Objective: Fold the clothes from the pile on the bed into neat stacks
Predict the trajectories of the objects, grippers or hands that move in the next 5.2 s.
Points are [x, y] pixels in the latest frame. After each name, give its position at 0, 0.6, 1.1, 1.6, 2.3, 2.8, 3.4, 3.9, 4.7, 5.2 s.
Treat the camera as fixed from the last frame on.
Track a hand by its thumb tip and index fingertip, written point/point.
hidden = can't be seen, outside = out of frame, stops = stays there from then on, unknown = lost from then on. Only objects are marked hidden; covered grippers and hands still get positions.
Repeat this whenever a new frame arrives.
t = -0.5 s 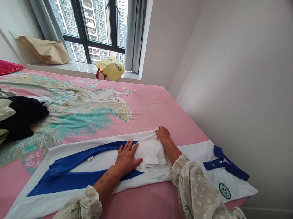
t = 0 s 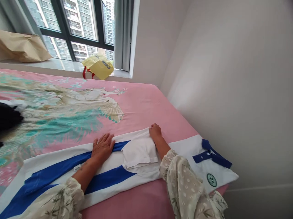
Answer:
white polo shirt with blue collar: [101, 168] [105, 164] [105, 164] [105, 164] [97, 169] [100, 169] [103, 167] [103, 167] [103, 168] [102, 169]
left hand: [114, 140]/[113, 135] [208, 149]/[202, 138] [174, 148]/[159, 143] [143, 179]/[140, 161] [128, 194]/[132, 177] [147, 173]/[146, 154] [139, 140]/[140, 145] [135, 140]/[137, 143] [130, 135]/[132, 137] [140, 172]/[143, 156]
right hand: [150, 127]/[151, 126] [225, 163]/[225, 156] [222, 209]/[238, 206] [196, 192]/[206, 183] [160, 163]/[158, 154] [152, 150]/[152, 154] [144, 139]/[142, 135] [152, 132]/[151, 124] [151, 129]/[149, 129] [153, 129]/[150, 126]

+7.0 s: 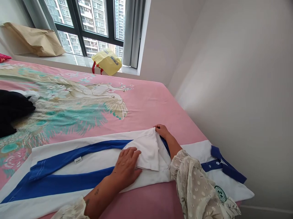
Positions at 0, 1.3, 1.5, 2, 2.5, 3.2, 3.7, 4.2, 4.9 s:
white polo shirt with blue collar: [103, 164] [104, 166] [105, 166] [107, 172] [96, 182] [89, 185] [93, 179] stops
left hand: [140, 169]/[143, 155] [133, 147]/[131, 138] [130, 146]/[127, 136] [126, 152]/[122, 138] [25, 186]/[46, 175] [16, 173]/[22, 166] [43, 155]/[45, 149] [31, 153]/[34, 149] outside/[10, 176]
right hand: [155, 129]/[153, 128] [136, 139]/[145, 132] [141, 135]/[148, 130] [142, 139]/[150, 132] [97, 197]/[102, 177] outside/[38, 214] outside/[35, 214] outside/[34, 214] outside/[33, 216]

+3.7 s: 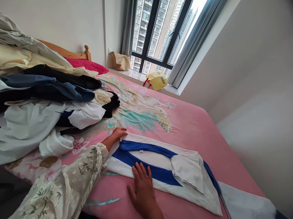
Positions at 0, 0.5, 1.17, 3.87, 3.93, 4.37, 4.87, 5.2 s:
white polo shirt with blue collar: [157, 165] [157, 165] [159, 167] [188, 166] [188, 166] [191, 165] [190, 167] [193, 171]
left hand: [127, 134]/[126, 131] [124, 131]/[123, 128] [115, 145]/[116, 139] [216, 173]/[204, 162] [214, 173]/[203, 162] [209, 175]/[203, 161] [203, 174]/[198, 162] [178, 170]/[175, 156]

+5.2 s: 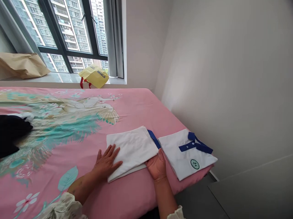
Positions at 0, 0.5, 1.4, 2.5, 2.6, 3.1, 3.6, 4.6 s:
white polo shirt with blue collar: [132, 151] [131, 153] [129, 152] [129, 152] [129, 152] [124, 143] [104, 170] [105, 186]
left hand: [121, 160]/[119, 148] [118, 148]/[122, 141] unknown
right hand: [160, 148]/[152, 143] [129, 168]/[125, 169] [110, 177]/[110, 181] [106, 189]/[109, 173] [112, 180]/[114, 168] [136, 137]/[136, 136] [119, 156]/[118, 160] [113, 184]/[119, 167]

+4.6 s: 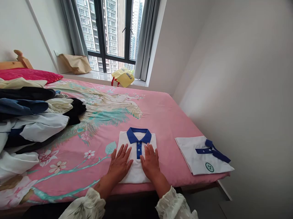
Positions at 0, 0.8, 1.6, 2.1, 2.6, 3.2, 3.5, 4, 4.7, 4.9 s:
left hand: [129, 160]/[129, 150] [130, 170]/[133, 157] [128, 160]/[124, 150] [119, 136]/[118, 133] [123, 131]/[122, 131] [121, 132]/[120, 132] [121, 130]/[121, 131] [121, 131]/[121, 131] [120, 142]/[118, 139] [120, 145]/[117, 140]
right hand: [144, 156]/[146, 147] [149, 165]/[150, 155] [149, 161]/[150, 152] [156, 141]/[156, 139] [154, 134]/[154, 138] [155, 135]/[156, 139] [155, 132]/[157, 138] [155, 134]/[156, 139] [155, 145]/[158, 149] [156, 147]/[158, 152]

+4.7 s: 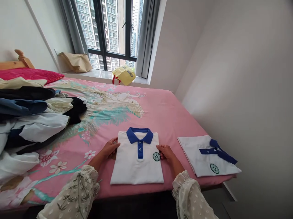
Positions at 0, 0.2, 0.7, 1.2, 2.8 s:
white polo shirt with blue collar: [138, 156] [138, 156] [138, 157] [137, 161] [137, 166]
left hand: [121, 141]/[119, 138] [121, 145]/[118, 140] [121, 154]/[116, 146] [116, 176]/[112, 160] [138, 216]/[139, 207]
right hand: [157, 144]/[160, 149] [157, 147]/[160, 151] [158, 155]/[161, 159] [160, 173]/[163, 177] [166, 189]/[158, 179]

